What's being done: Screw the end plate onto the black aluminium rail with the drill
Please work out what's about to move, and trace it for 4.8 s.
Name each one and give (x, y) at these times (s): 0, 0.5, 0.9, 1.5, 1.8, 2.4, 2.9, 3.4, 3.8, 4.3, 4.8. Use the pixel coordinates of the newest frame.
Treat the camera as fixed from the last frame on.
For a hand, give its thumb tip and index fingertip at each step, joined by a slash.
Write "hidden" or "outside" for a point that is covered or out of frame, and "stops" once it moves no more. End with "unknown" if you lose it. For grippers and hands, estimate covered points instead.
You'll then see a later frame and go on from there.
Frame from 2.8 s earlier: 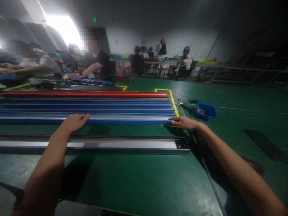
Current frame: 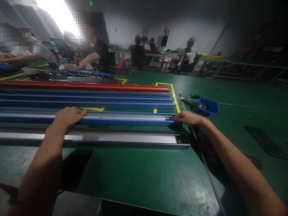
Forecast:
blue aluminium rail: (94, 118) (94, 120) (94, 121) (94, 121) (94, 122) (95, 123) (94, 124) (91, 125) (89, 125) (86, 126) (92, 125)
left hand: (87, 110)/(82, 115) (88, 111)/(82, 116) (89, 112)/(80, 119) (88, 111)/(80, 117) (86, 111)/(77, 118) (84, 112)/(76, 119) (84, 111)/(76, 118) (86, 108)/(80, 113) (89, 108)/(84, 112) (92, 108)/(87, 112) (102, 104)/(98, 101)
right hand: (172, 119)/(173, 123) (173, 122)/(172, 124) (174, 122)/(172, 123) (172, 124)/(171, 126) (170, 126)/(174, 130) (172, 134)/(169, 131) (171, 133)/(169, 133) (171, 133)/(169, 132) (171, 134)/(171, 135) (171, 133)/(168, 132) (173, 108)/(173, 110)

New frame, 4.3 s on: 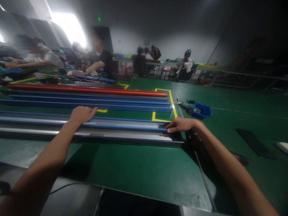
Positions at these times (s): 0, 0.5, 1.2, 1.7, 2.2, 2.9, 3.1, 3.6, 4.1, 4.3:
blue aluminium rail: (92, 124) (99, 123) stops
left hand: (97, 109)/(92, 113) (106, 106)/(102, 103) (104, 105)/(103, 105) (104, 105)/(103, 105) (104, 106)/(102, 105) (104, 106)/(101, 106) (104, 107)/(101, 107) stops
right hand: (167, 132)/(165, 132) (170, 111)/(170, 113) (167, 111)/(165, 108) (167, 112)/(165, 109) (167, 113)/(165, 109) (167, 115)/(165, 111) (167, 115)/(164, 111) (167, 115)/(165, 111) (170, 112)/(166, 109) (170, 113)/(166, 109)

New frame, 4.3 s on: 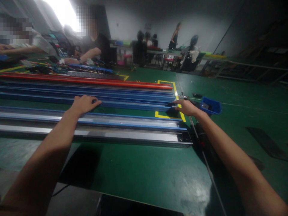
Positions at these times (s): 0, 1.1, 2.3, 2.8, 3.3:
blue aluminium rail: (98, 103) (99, 104) (98, 107) (98, 108) (97, 110)
left hand: (102, 101)/(97, 102) (100, 102)/(96, 103) (99, 103)/(94, 104) (97, 100)/(90, 106) (95, 99)/(86, 107)
right hand: (175, 108)/(171, 103) (175, 109)/(171, 104) (176, 111)/(172, 106) (177, 113)/(172, 108) (176, 115)/(172, 109)

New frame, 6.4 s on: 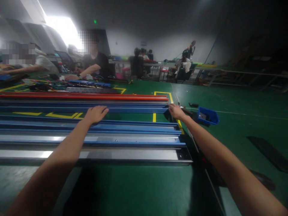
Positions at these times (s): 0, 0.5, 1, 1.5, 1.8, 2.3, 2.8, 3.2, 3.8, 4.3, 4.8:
blue aluminium rail: (98, 109) (96, 108) (97, 109) (97, 109) (97, 110) (98, 110) (97, 112) (98, 113) (97, 113) (97, 114) (97, 116)
left hand: (107, 109)/(107, 107) (108, 109)/(107, 108) (109, 109)/(107, 109) (108, 110)/(106, 111) (108, 110)/(105, 111) (106, 110)/(102, 112) (107, 110)/(102, 113) (107, 111)/(102, 113) (106, 111)/(102, 113) (106, 111)/(101, 113) (105, 110)/(99, 113)

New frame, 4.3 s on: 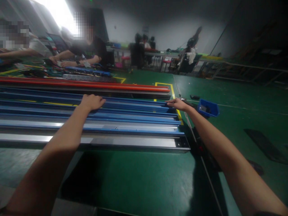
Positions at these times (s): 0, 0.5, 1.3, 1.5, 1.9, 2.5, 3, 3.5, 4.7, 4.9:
blue aluminium rail: (97, 103) (97, 105) (97, 106) (97, 106) (97, 107) stops
left hand: (106, 100)/(101, 102) (104, 99)/(99, 102) (104, 100)/(98, 103) (104, 100)/(97, 103) (104, 100)/(97, 103) (107, 101)/(97, 107) (107, 101)/(96, 108) (109, 101)/(102, 106) (115, 97)/(114, 93) (115, 96)/(114, 95)
right hand: (166, 105)/(165, 104) (165, 107)/(167, 109) (167, 108)/(167, 109) (167, 108)/(167, 109) (168, 108)/(167, 109) (168, 109)/(167, 109) (168, 109)/(166, 110) (166, 106)/(168, 110) (168, 99)/(169, 95) (167, 98)/(167, 98)

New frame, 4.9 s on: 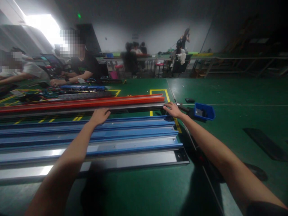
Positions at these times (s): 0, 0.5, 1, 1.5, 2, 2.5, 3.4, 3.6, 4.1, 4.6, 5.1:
dark grey aluminium rail: (97, 112) (97, 112) (98, 113) (97, 115) (97, 116) (96, 116) (97, 117) stops
left hand: (110, 112)/(110, 110) (110, 112)/(109, 112) (110, 111)/(109, 113) (110, 112)/(108, 114) (109, 112)/(107, 115) (109, 112)/(106, 116) (108, 112)/(105, 117) stops
right hand: (163, 107)/(163, 105) (164, 107)/(163, 107) (164, 106)/(166, 111) (164, 108)/(166, 111) (164, 108)/(163, 109) (164, 108)/(164, 110) stops

